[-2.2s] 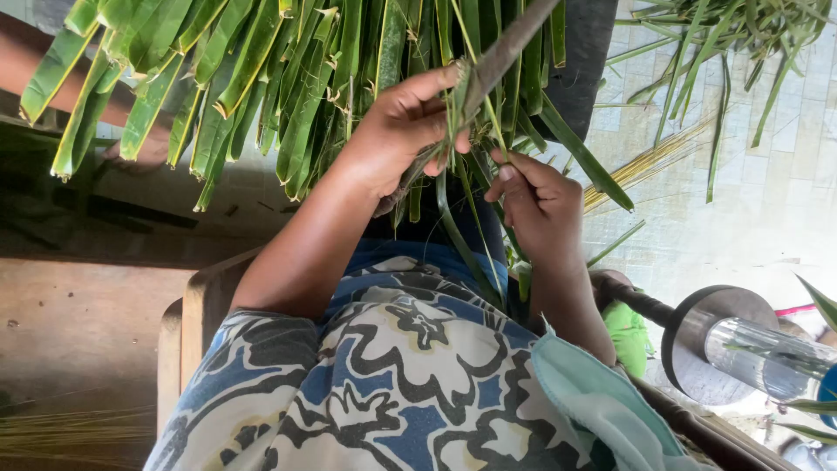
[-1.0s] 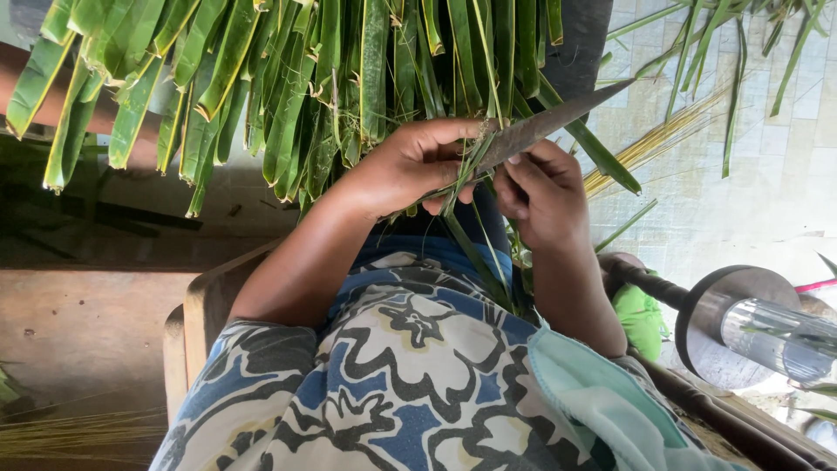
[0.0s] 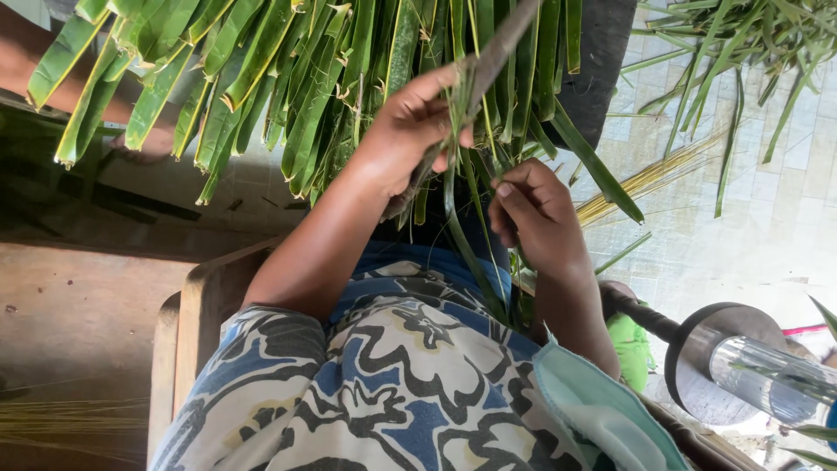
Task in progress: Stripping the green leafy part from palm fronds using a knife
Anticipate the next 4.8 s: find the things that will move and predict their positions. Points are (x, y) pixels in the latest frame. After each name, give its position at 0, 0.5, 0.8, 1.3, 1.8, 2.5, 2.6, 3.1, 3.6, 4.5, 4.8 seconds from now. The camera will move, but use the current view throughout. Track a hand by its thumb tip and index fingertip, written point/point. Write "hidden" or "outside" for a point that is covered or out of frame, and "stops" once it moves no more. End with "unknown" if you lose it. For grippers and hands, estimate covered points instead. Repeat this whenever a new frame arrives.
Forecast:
long knife: (471, 94) (509, 160) (501, 148) (449, 106) (475, 116) (508, 165) (507, 162) (487, 119) (495, 135) (514, 184) (513, 167)
palm leaflet with yellow midrib: (493, 150) (510, 145) (504, 156) (494, 149) (502, 155) (511, 148) (510, 145) (500, 157) (503, 154) (509, 161) (509, 152)
left hand: (454, 119)/(468, 64) (484, 183)/(518, 142) (473, 168)/(496, 124) (437, 127)/(453, 69) (463, 142)/(480, 98) (478, 187)/(504, 141) (480, 183)/(505, 139) (469, 150)/(488, 103) (465, 162)/(490, 119) (476, 200)/(515, 167) (479, 187)/(511, 150)
right hand: (502, 186)/(498, 192) (508, 171)/(504, 175) (509, 176)/(505, 174) (503, 179)/(496, 175) (512, 176)/(499, 169) (517, 169)/(507, 168) (517, 169)/(508, 168) (504, 185)/(501, 163) (510, 176)/(499, 164) (524, 194)/(509, 200) (515, 172)/(500, 182)

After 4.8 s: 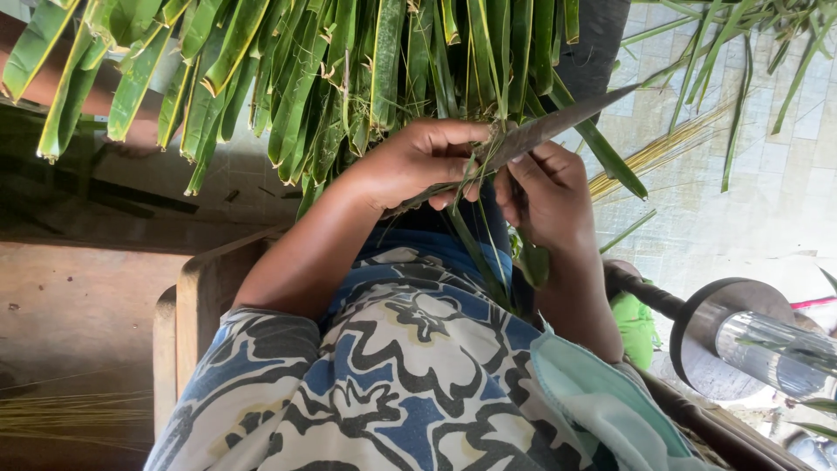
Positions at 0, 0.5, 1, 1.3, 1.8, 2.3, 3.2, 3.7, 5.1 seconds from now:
long knife: (507, 147) (490, 104) (452, 81) (498, 147) (463, 91) (468, 99) (393, 63) (489, 133) (497, 126)
palm leaflet with yellow midrib: (504, 131) (497, 143) (500, 142) (503, 124) (495, 132) (491, 139) (528, 137) (502, 138) (510, 135)
left hand: (473, 169)/(505, 129) (459, 138)/(481, 90) (446, 101)/(464, 53) (476, 174)/(507, 141) (449, 118)/(470, 78) (449, 135)/(472, 72) (397, 63)/(391, 2) (461, 153)/(492, 107) (476, 151)/(496, 101)
right hand: (510, 152)/(495, 163) (502, 166)/(488, 173) (510, 177)/(495, 185) (511, 150)/(496, 153) (504, 164)/(494, 164) (496, 175)/(488, 179) (527, 169)/(516, 175) (507, 160)/(505, 147) (514, 158)/(507, 148)

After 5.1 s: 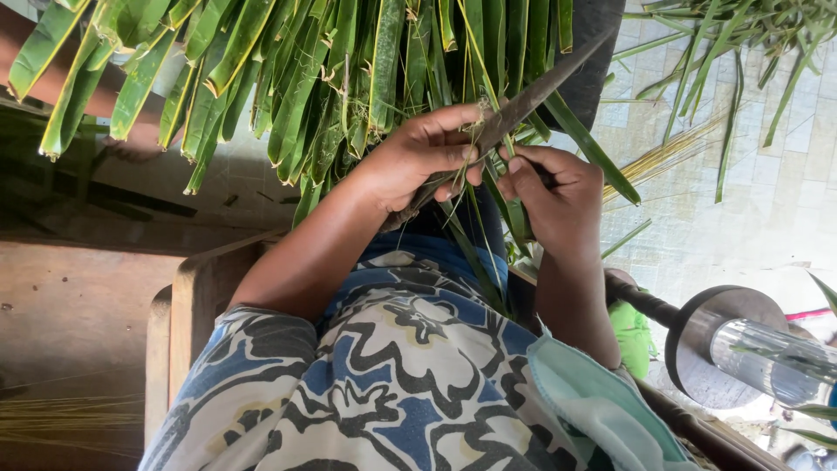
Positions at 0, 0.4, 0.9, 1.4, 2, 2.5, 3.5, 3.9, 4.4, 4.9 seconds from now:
long knife: (494, 130) (476, 103) (499, 155) (441, 95) (454, 103) (491, 150) (488, 119) (496, 136) (487, 114) (468, 100)
palm leaflet with yellow midrib: (506, 139) (497, 139) (504, 133) (496, 139) (488, 143) (496, 132) (506, 139) (503, 141) (501, 138) (494, 140)
left hand: (474, 154)/(493, 106) (456, 135)/(474, 92) (482, 184)/(507, 164) (438, 116)/(453, 62) (450, 119)/(464, 77) (468, 174)/(501, 135) (470, 144)/(479, 100) (473, 166)/(499, 127) (470, 144)/(488, 109) (461, 116)/(471, 88)
right hand: (510, 160)/(504, 151) (505, 167)/(497, 156) (509, 158)/(495, 159) (495, 174)/(498, 149) (504, 177)/(495, 161) (514, 169)/(506, 164) (519, 166)/(514, 161) (515, 171)/(507, 163) (514, 171)/(507, 161) (506, 177)/(500, 167)

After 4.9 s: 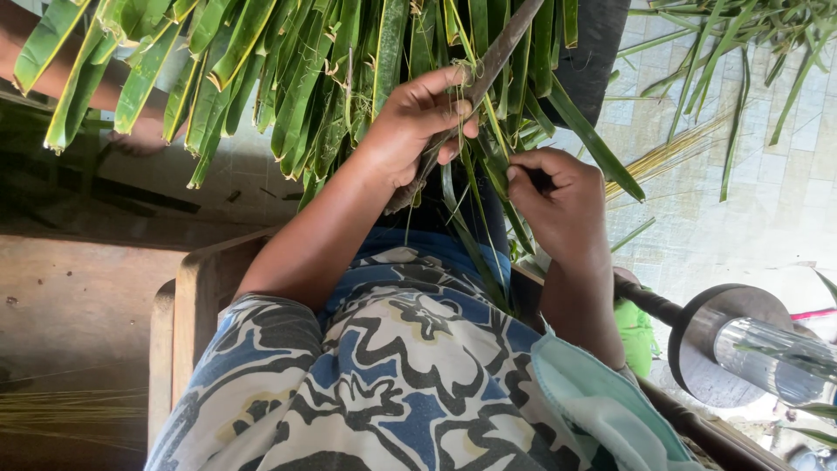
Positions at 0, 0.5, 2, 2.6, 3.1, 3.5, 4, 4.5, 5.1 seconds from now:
long knife: (472, 96) (469, 105) (509, 164) (478, 111) (462, 106) (497, 159) (458, 110) (495, 153) (456, 109)
palm leaflet with yellow midrib: (498, 136) (499, 139) (511, 142) (489, 164) (488, 160) (490, 144) (488, 165) (497, 134) (487, 156)
left hand: (465, 112)/(475, 83) (456, 131)/(477, 101) (473, 182)/(513, 155) (453, 139)/(484, 106) (441, 134)/(469, 112) (461, 181)/(495, 150) (449, 122)/(470, 83) (465, 178)/(500, 142) (445, 132)/(464, 84)
right hand: (510, 173)/(505, 163) (521, 175)/(504, 162) (526, 181)/(507, 187) (506, 236)/(490, 236) (500, 221)/(493, 216) (507, 210)/(494, 197) (505, 223)/(486, 211) (500, 183)/(484, 161) (499, 204)/(483, 187)

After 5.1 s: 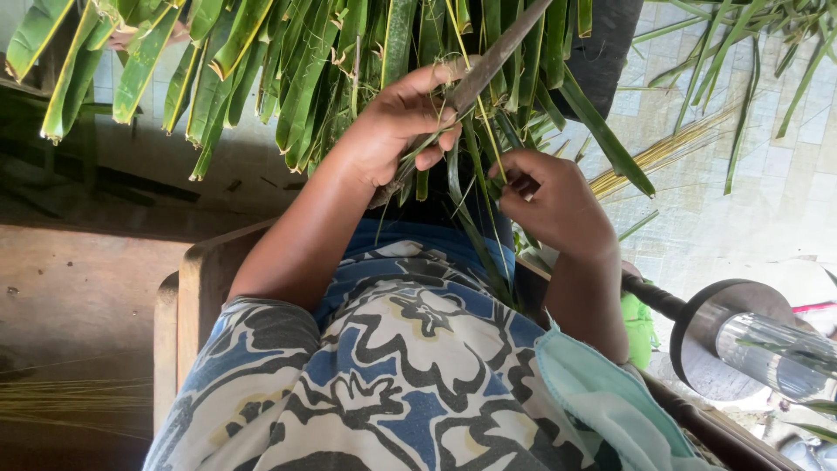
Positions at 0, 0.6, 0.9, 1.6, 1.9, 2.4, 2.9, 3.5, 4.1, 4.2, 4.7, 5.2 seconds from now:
long knife: (463, 97) (498, 134) (473, 96) (504, 153) (507, 146) (466, 99) (497, 116) (508, 111) (509, 104) (503, 97) (462, 85) (505, 113)
palm leaflet with yellow midrib: (494, 147) (504, 137) (496, 142) (510, 125) (515, 120) (502, 132) (511, 115) (518, 107) (526, 108) (529, 110) (519, 112) (521, 117)
left hand: (452, 122)/(472, 71) (480, 155)/(496, 114) (457, 123)/(474, 77) (482, 173)/(510, 130) (483, 165)/(501, 117) (457, 114)/(469, 58) (481, 142)/(495, 98) (485, 141)/(506, 88) (488, 130)/(514, 80) (483, 130)/(508, 65) (457, 107)/(477, 28) (487, 142)/(515, 80)
right hand: (505, 196)/(489, 178) (502, 154)/(495, 151) (502, 174)/(492, 169) (517, 144)/(503, 152) (527, 146)/(510, 153) (515, 165)/(502, 167) (532, 135)/(512, 127) (537, 135)/(523, 125) (544, 134)/(530, 126) (542, 138)/(532, 129) (539, 148)/(526, 143) (531, 149)/(523, 142)

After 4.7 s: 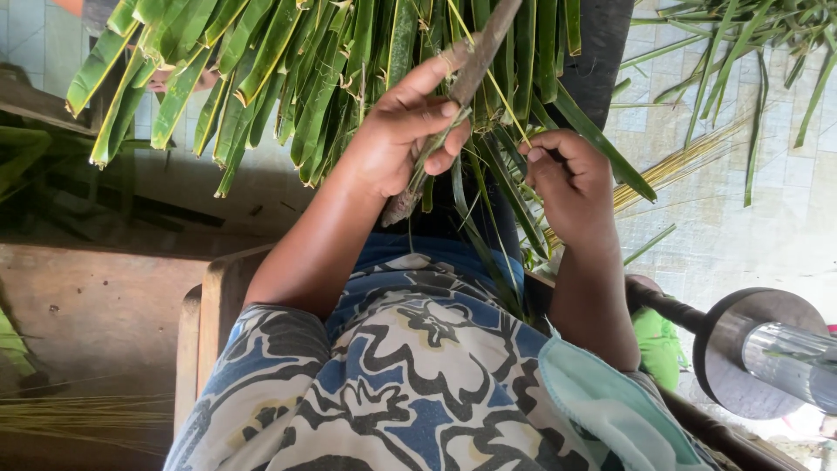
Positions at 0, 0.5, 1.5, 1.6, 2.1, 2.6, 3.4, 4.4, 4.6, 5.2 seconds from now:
long knife: (459, 98) (499, 121) (476, 99) (480, 104) (514, 158) (491, 115) (481, 109) (470, 99) stops
left hand: (455, 118)/(470, 48) (484, 147)/(507, 91) (459, 124)/(472, 71) (465, 129)/(485, 79) (498, 176)/(526, 127) (469, 140)/(487, 80) (464, 136)/(484, 81) (453, 126)/(466, 70) (453, 127)/(466, 69) (458, 119)/(471, 64)

